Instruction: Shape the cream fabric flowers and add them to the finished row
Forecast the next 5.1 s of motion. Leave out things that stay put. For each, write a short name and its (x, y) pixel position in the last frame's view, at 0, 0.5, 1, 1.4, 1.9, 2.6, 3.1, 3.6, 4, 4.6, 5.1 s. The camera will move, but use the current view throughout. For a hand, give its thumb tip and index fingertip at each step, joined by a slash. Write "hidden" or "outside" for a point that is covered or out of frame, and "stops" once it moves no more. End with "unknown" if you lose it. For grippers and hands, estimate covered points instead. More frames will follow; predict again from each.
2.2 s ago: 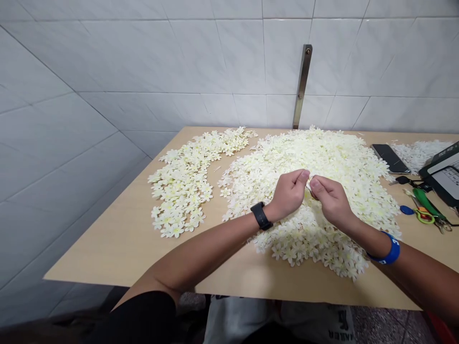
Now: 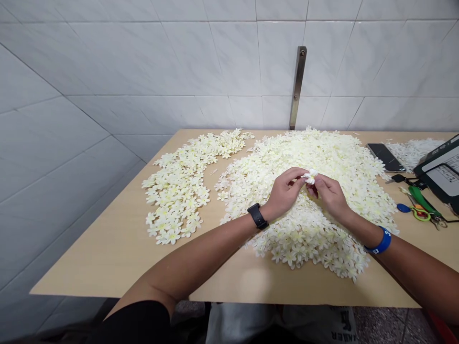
right hand: (314, 176)/(312, 192) (308, 185)/(311, 182) (308, 184)/(311, 183) (308, 186)/(310, 185) (309, 185)/(313, 184) (307, 186)/(310, 186) (309, 186)/(311, 185) stops

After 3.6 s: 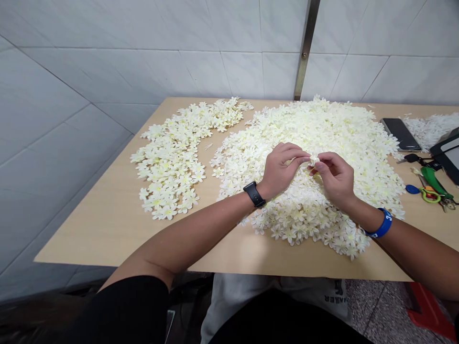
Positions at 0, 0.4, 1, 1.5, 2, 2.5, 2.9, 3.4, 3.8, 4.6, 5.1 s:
left hand: (310, 157)/(311, 159) (310, 157)/(311, 159) (310, 157)/(311, 160) (310, 157)/(310, 160) (310, 157)/(309, 161) (311, 158)/(310, 161) (312, 157)/(308, 161) (308, 160)/(312, 154) (303, 153)/(309, 152) (306, 149)/(302, 155) (310, 159)/(311, 161)

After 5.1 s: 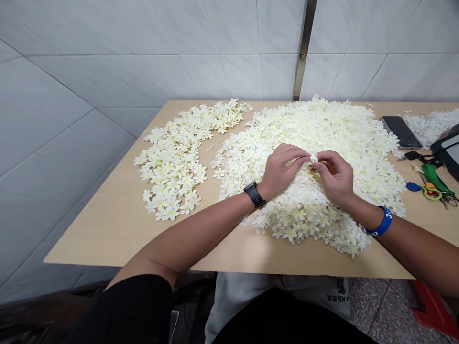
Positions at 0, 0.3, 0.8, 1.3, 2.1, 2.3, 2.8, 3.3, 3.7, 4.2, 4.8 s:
left hand: (309, 158)/(311, 159) (309, 156)/(310, 160) (302, 149)/(300, 153) (302, 149)/(301, 148) (310, 156)/(311, 159) (310, 157)/(311, 160) (311, 157)/(311, 159) (313, 160)/(310, 162) (309, 154)/(306, 158) (307, 154)/(307, 157) (302, 147)/(299, 142)
right hand: (313, 163)/(314, 160) (313, 164)/(314, 162) (313, 162)/(314, 161) (314, 161)/(315, 160) (314, 162)/(314, 161) (315, 162)/(315, 160) (314, 162)/(314, 160) (316, 162)/(316, 163) (322, 157)/(321, 158) (314, 166)/(311, 166) (317, 162)/(315, 162)

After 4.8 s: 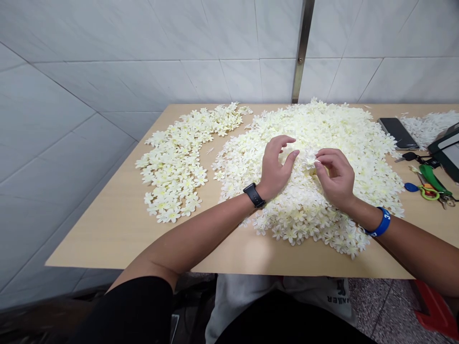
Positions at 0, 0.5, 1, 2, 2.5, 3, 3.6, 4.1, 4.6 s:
left hand: (300, 150)/(297, 144) (308, 160)/(309, 161) (318, 168)/(313, 157) (313, 164)/(313, 159) (308, 160)/(308, 164) (308, 159)/(308, 165) (307, 157)/(305, 161) (309, 157)/(309, 154) (313, 159)/(304, 157)

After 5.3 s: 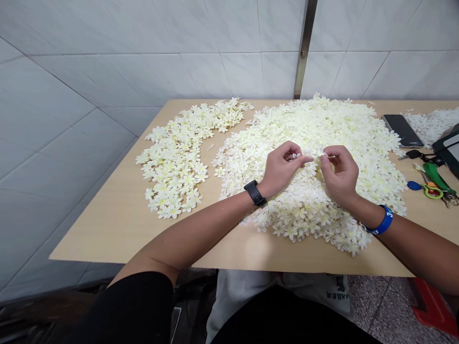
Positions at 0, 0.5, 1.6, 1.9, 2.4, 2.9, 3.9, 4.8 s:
cream fabric flower: (318, 156) (316, 152) (312, 155) (311, 156) (313, 155) (309, 155) (281, 131) (199, 127)
left hand: (318, 157)/(301, 159) (315, 158)/(313, 153) (319, 163)/(316, 154) (311, 153)/(310, 153) (311, 153)/(304, 158) (320, 160)/(305, 158) (282, 128)/(287, 127) (202, 123)/(206, 122)
right hand: (322, 157)/(321, 158) (320, 158)/(319, 158) (315, 160)/(315, 159) (320, 158)/(318, 158) (322, 156)/(320, 156) (315, 160)/(313, 160) (324, 159)/(321, 146) (318, 168)/(312, 166)

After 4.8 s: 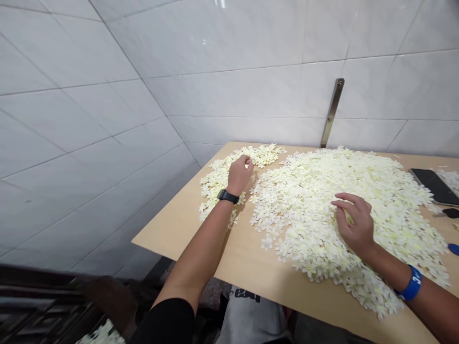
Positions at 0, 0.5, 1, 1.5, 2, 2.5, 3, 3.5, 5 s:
cream fabric flower: hidden (327, 196) (331, 206) (332, 212) (324, 217) (332, 207) (328, 209) (333, 218) (340, 239)
left hand: (251, 161)/(253, 161) (325, 195)/(329, 189) (327, 207)/(331, 207) (335, 217)/(325, 214) (333, 228)/(313, 219) (328, 209)/(325, 222) (326, 212)/(319, 224) (340, 225)/(316, 230) (345, 242)/(321, 250)
right hand: (340, 208)/(333, 206) (339, 209)/(333, 204) (330, 210)/(334, 215) (334, 214)/(326, 214) (327, 216)/(324, 220) (333, 210)/(329, 218) (329, 211)/(333, 221) (335, 224)/(343, 238) (347, 239)/(338, 243)

